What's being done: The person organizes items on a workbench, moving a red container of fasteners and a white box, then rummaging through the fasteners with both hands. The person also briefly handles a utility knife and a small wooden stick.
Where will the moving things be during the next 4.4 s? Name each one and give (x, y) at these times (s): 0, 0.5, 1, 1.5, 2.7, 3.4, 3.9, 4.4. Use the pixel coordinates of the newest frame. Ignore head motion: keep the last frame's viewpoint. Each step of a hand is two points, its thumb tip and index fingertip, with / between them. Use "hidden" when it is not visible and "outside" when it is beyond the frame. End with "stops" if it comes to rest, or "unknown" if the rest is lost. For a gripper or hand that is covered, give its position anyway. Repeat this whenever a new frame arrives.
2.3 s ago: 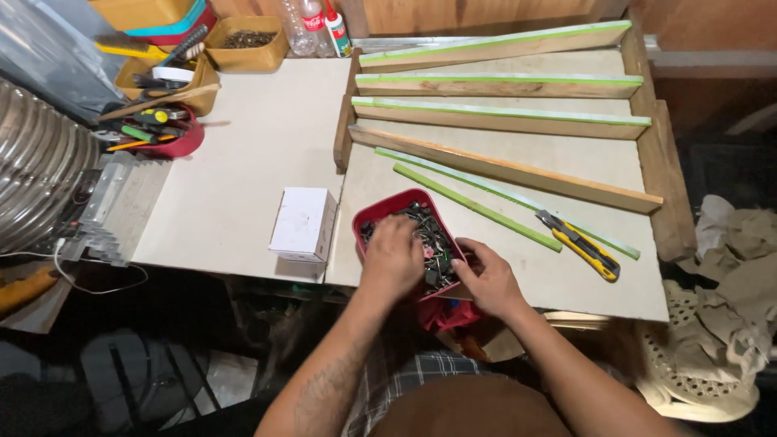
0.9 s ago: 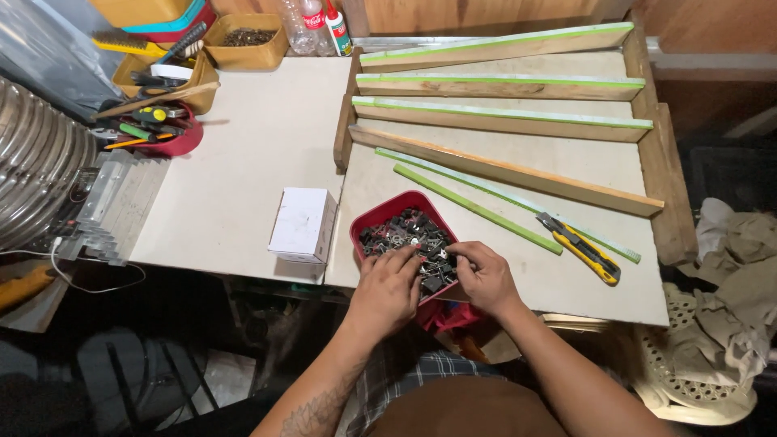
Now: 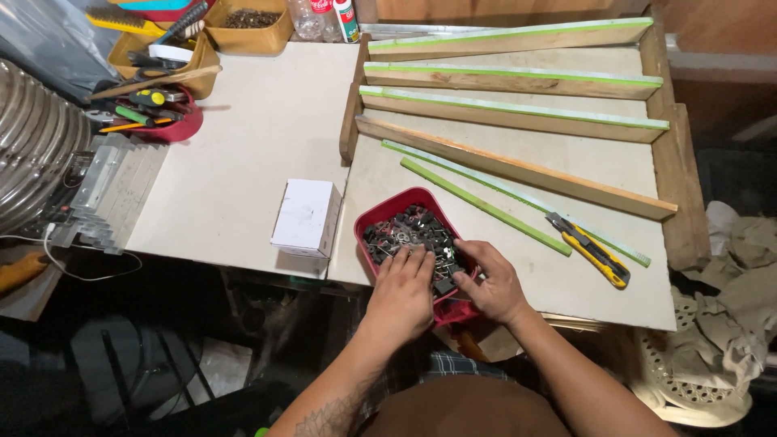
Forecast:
left hand: (425, 287)/(433, 257) (445, 258)/(439, 219) (461, 250)/(436, 217) (446, 251)/(437, 229) (390, 252)/(392, 240) (416, 276)/(413, 251) (401, 265)/(401, 226) (424, 244)/(414, 237)
right hand: (453, 272)/(454, 243) (453, 276)/(460, 249) (465, 258)/(463, 248) stops

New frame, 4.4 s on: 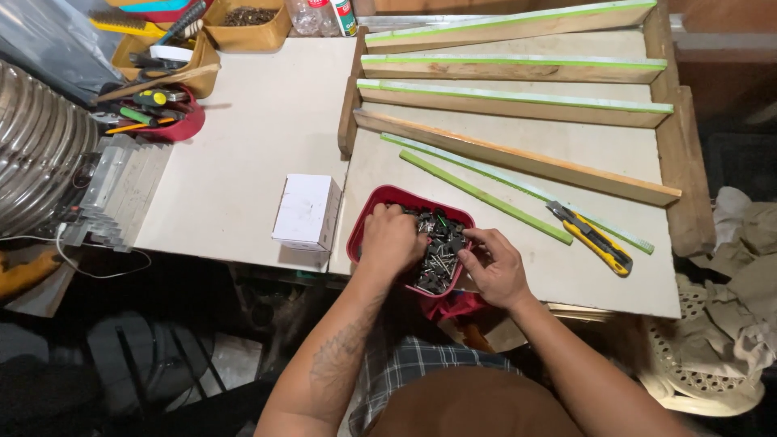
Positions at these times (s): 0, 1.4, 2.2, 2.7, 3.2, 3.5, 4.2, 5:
left hand: (424, 238)/(413, 231) (403, 217)/(406, 212) (433, 266)/(428, 246) (400, 243)/(406, 224) (412, 251)/(414, 229) (422, 247)/(422, 231) (416, 238)/(418, 241) (414, 241)/(412, 241)

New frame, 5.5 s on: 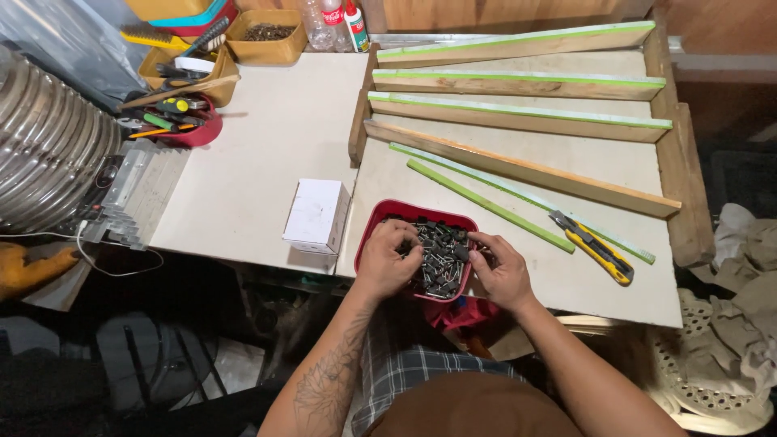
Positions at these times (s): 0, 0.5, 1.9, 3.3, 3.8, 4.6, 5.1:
thin bent metal nail: (421, 245) (428, 242) (437, 247) (461, 284) (458, 284) (434, 285) (417, 302)
left hand: (420, 249)/(416, 248) (421, 246)/(421, 240) (429, 249)/(431, 238) (462, 292)/(452, 306) (446, 280)/(442, 290) (423, 286)/(419, 288) (415, 280)/(418, 286)
right hand: (472, 252)/(469, 235) (472, 252)/(469, 235) (448, 245)/(447, 246) (467, 274)/(456, 269) (467, 293)/(463, 281) (443, 286)/(447, 280) (423, 312)/(421, 310)

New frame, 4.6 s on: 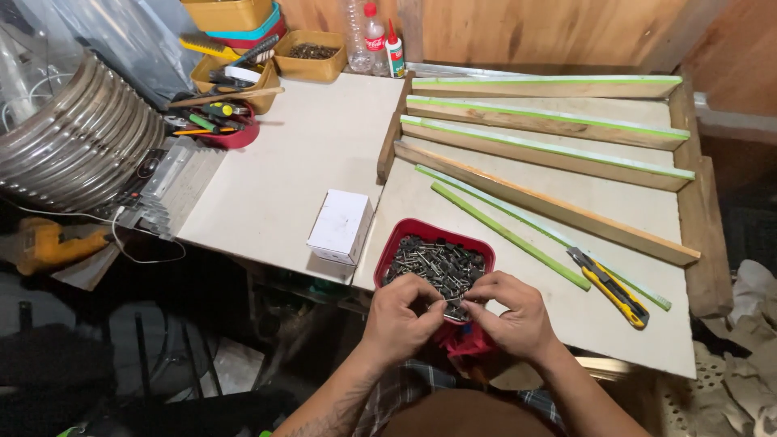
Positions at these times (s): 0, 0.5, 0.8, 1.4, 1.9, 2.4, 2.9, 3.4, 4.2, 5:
thin bent metal nail: (454, 302) (437, 316) (463, 315) (463, 317) (461, 313) (468, 319) (455, 311) (455, 307) (413, 274) (387, 189)
left hand: (444, 301)/(440, 303) (437, 295)/(438, 301) (463, 332)/(461, 330) (458, 317)/(461, 318) (459, 308)/(454, 301) (461, 329)/(465, 318) (455, 300)/(455, 295) (448, 310)/(448, 305) (404, 267)/(403, 268) (380, 195)/(379, 190)
right hand: (462, 304)/(467, 298) (443, 326)/(441, 324) (466, 300)/(465, 303) (468, 311)/(466, 311) (464, 321)/(459, 316) (473, 308)/(471, 308) (459, 322)/(455, 320) (464, 307)/(461, 311) (462, 301)/(469, 272) (477, 301)/(486, 273)

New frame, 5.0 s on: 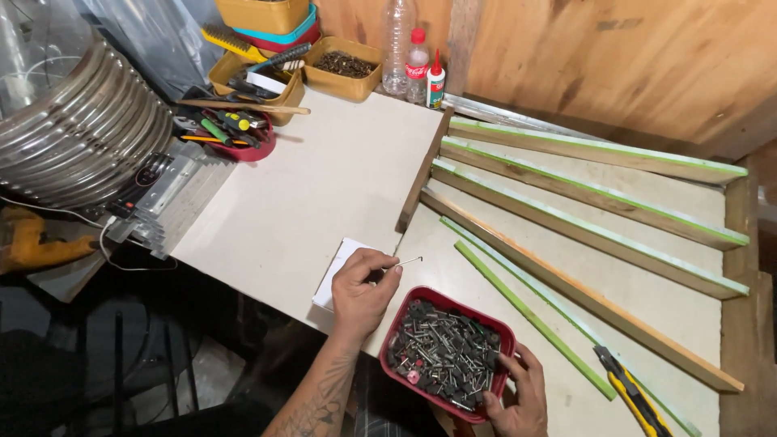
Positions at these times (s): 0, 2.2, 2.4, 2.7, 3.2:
left hand: (398, 267)/(398, 262) (302, 97)/(301, 102) outside (252, 38)/(254, 41) (413, 258)/(415, 247)

